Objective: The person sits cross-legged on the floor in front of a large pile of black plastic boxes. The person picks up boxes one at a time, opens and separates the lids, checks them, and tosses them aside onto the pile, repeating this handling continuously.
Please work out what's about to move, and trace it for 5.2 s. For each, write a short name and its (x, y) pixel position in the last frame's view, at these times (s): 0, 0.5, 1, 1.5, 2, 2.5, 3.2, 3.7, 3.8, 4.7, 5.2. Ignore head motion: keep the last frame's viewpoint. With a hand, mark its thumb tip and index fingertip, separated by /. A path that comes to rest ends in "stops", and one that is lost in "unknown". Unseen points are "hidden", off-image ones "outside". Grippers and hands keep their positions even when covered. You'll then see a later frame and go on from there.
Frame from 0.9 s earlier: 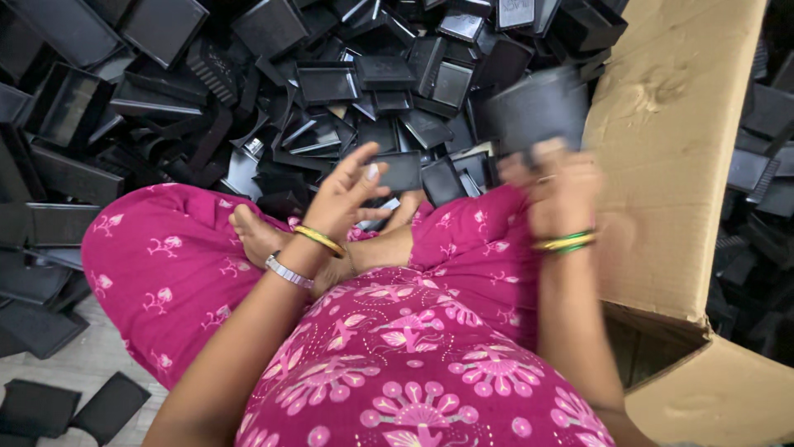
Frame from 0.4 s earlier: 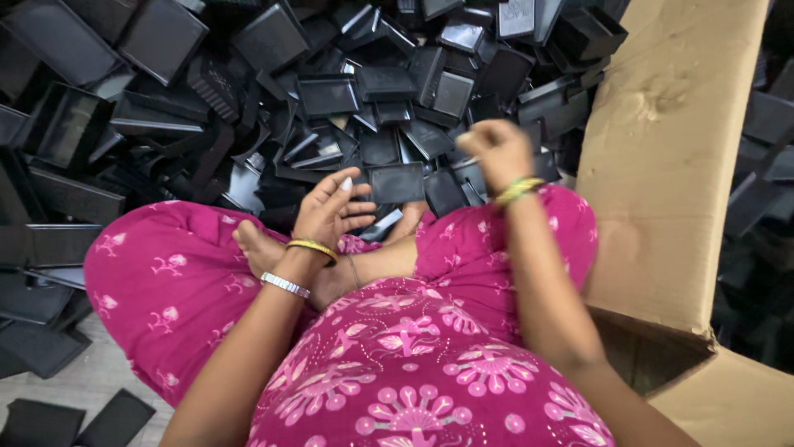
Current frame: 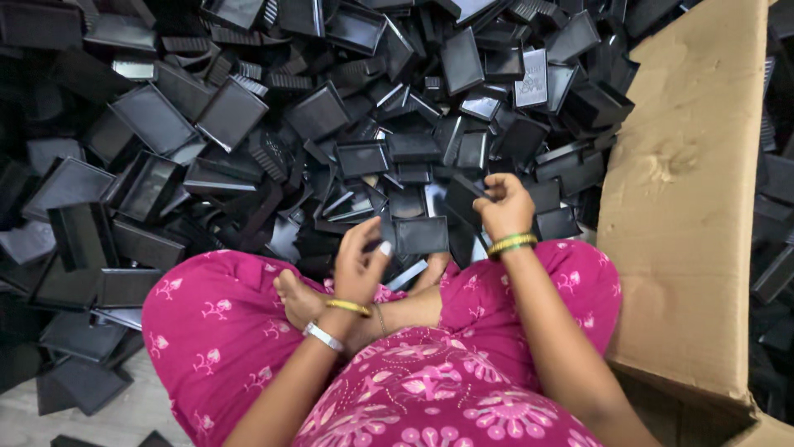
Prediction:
black plastic box tray: (464, 201) (366, 240) (365, 235) (383, 240) (487, 199) hidden hidden hidden hidden hidden hidden
black ribbed box lid: hidden (414, 164) (406, 225) (388, 232) (488, 190) hidden hidden hidden hidden hidden hidden
black plastic box tray: (421, 235) (421, 235) (421, 235) (421, 235) (421, 235) (421, 235) (377, 267) (375, 257) (379, 250) (393, 256) hidden
black ribbed box lid: (449, 140) (449, 140) (449, 140) (449, 140) (449, 140) (449, 140) (449, 140) (464, 137) (456, 151) (401, 254) hidden
left hand: (390, 250)/(380, 219) (357, 228)/(351, 201) (372, 240)/(353, 203) (395, 254)/(370, 208) (385, 235)/(393, 219) (367, 235)/(373, 225) (353, 240)/(384, 232) (358, 237)/(366, 217) (368, 243)/(365, 215) (365, 232)/(376, 222) (360, 229)/(371, 218)
right hand: (468, 201)/(478, 181) (402, 195)/(411, 168) (427, 225)/(428, 197) (405, 268)/(396, 232) (516, 233)/(513, 231) (574, 193)/(573, 186) (390, 210)/(389, 199) (457, 174)/(451, 152) (451, 181)/(463, 148) (406, 272)/(405, 256) (759, 161)/(761, 155)

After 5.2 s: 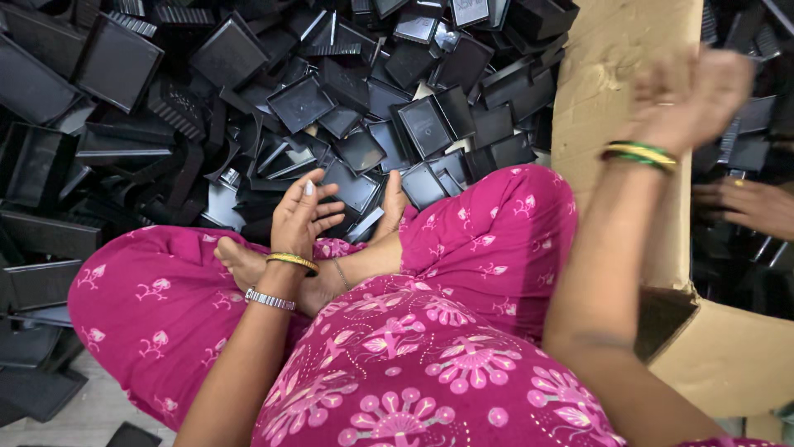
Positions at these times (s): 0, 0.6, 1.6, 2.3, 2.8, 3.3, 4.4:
black plastic box tray: (426, 125) (404, 123) (330, 195) (328, 189) (365, 206) hidden hidden
black ribbed box lid: hidden hidden (352, 171) (332, 182) (367, 200) hidden hidden
black plastic box tray: (360, 150) (360, 150) (360, 150) (360, 150) (360, 150) (360, 150) (294, 199)
left hand: (308, 186)/(320, 173) (329, 196)/(321, 171) (321, 193)/(306, 165) (323, 189)/(309, 156) (331, 199)/(334, 180) (324, 186)/(336, 177) (262, 200)/(295, 174)
right hand: (694, 55)/(696, 50) (401, 145)/(421, 123) (361, 186)/(363, 171) (337, 210)/(339, 178) (400, 203)/(391, 199) (546, 85)/(530, 94) (336, 179)/(339, 179)

